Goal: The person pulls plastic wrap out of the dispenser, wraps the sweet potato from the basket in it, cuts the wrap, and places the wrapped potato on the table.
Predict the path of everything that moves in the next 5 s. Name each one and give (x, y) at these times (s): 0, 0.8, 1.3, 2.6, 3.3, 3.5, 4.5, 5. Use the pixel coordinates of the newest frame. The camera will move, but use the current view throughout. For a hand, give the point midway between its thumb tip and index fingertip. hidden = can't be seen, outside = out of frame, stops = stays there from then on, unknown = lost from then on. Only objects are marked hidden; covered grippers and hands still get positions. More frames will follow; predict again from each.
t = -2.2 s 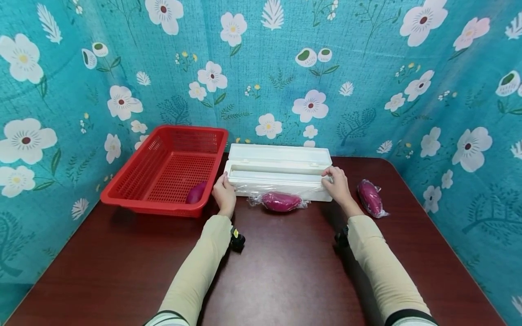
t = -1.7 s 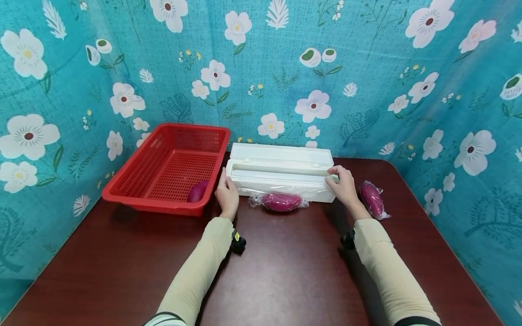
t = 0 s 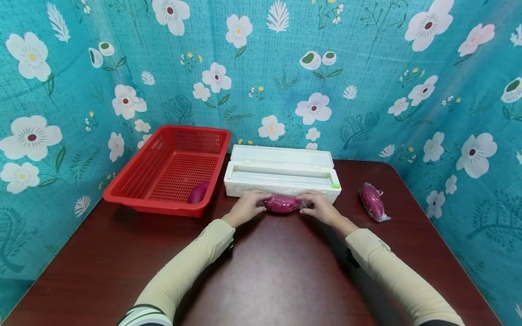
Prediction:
plastic-wrapped purple sweet potato: (282, 204) (283, 214) (282, 218) (285, 219) (283, 217) (282, 217) (283, 219) (286, 216)
left hand: (273, 202) (274, 214) (273, 218) (282, 220) (280, 213) (280, 213) (285, 213) (284, 209)
right hand: (302, 205) (302, 215) (299, 216) (297, 223) (295, 217) stops

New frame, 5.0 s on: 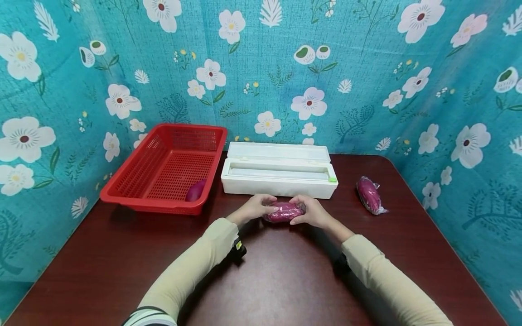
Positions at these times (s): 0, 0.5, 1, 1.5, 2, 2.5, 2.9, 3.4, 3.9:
plastic-wrapped purple sweet potato: (284, 212) (294, 205) (326, 191) (356, 185) (354, 186) (346, 194) stops
left hand: (281, 204) (278, 199) (277, 202) (278, 207) (279, 210) (277, 208) (271, 199) (261, 183) (254, 174)
right hand: (294, 214) (304, 206) (338, 193) (367, 190) (365, 192) (352, 200) (356, 200) (332, 181) (321, 177)

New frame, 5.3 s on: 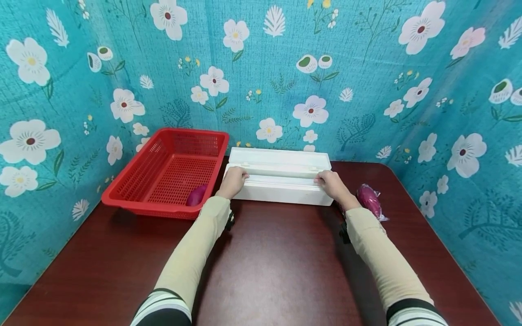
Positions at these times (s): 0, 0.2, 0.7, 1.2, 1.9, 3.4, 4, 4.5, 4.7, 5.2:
clear plastic wrap sheet: hidden (282, 172) (281, 171) (282, 174) (281, 173) (284, 165) (286, 160) (287, 155) (288, 153) (289, 148)
left hand: (253, 177) (252, 174) (253, 172) (252, 174) (252, 174) (252, 150) (253, 140) (253, 131) (253, 127) (253, 118)
right hand: (321, 182) (320, 179) (321, 172) (321, 175) (322, 176) (328, 155) (332, 145) (336, 136) (337, 132) (342, 124)

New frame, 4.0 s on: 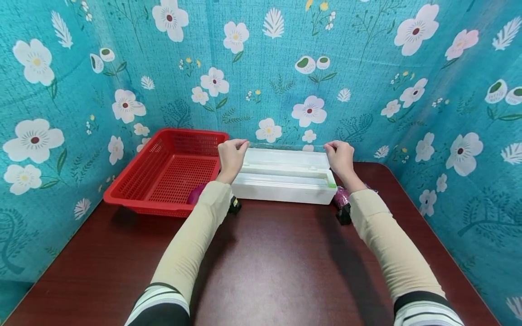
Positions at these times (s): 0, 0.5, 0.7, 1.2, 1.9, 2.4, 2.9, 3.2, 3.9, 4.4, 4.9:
clear plastic wrap sheet: (285, 158) (287, 154) (287, 152) (288, 147) (291, 141) (293, 139) (293, 141) (294, 141) (294, 141) (293, 146) (295, 156)
left hand: (253, 139) (253, 130) (253, 127) (253, 118) (255, 108) (257, 104) (258, 108) (257, 108) (255, 109) (251, 117) (249, 134)
right hand: (330, 144) (334, 136) (335, 131) (339, 123) (346, 114) (351, 109) (354, 112) (357, 112) (361, 111) (367, 119) (376, 137)

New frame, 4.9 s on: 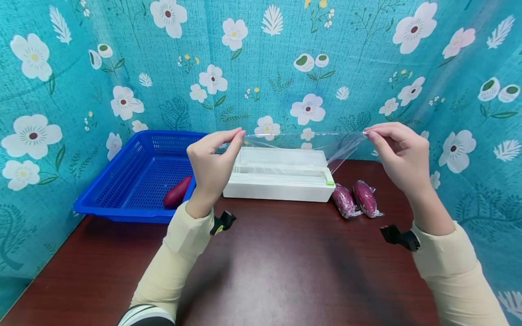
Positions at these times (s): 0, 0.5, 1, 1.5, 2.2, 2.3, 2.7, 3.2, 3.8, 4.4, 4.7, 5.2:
clear plastic wrap sheet: (293, 153) (294, 177) (284, 218) (280, 237) (278, 242) stops
left hand: (247, 131) (246, 169) (243, 219) (243, 254) (241, 279) (240, 282) (239, 267) (212, 210) (183, 169) (178, 179) (180, 182) (183, 187)
right hand: (374, 134) (372, 181) (345, 233) (326, 270) (321, 275) stops

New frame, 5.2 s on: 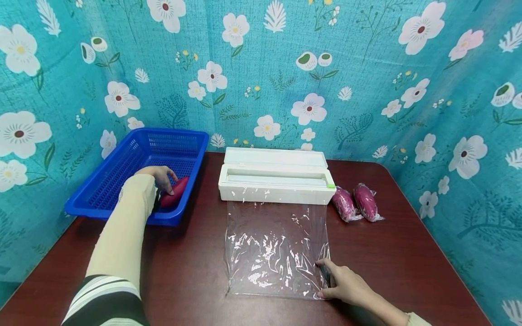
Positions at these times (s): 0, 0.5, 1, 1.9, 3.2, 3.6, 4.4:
purple sweet potato: (175, 193) (174, 187) (170, 164) (233, 165) (283, 245) (282, 244) (280, 233)
left hand: (179, 188) (176, 183) (172, 161) (234, 163) (286, 242) (287, 233) (239, 296)

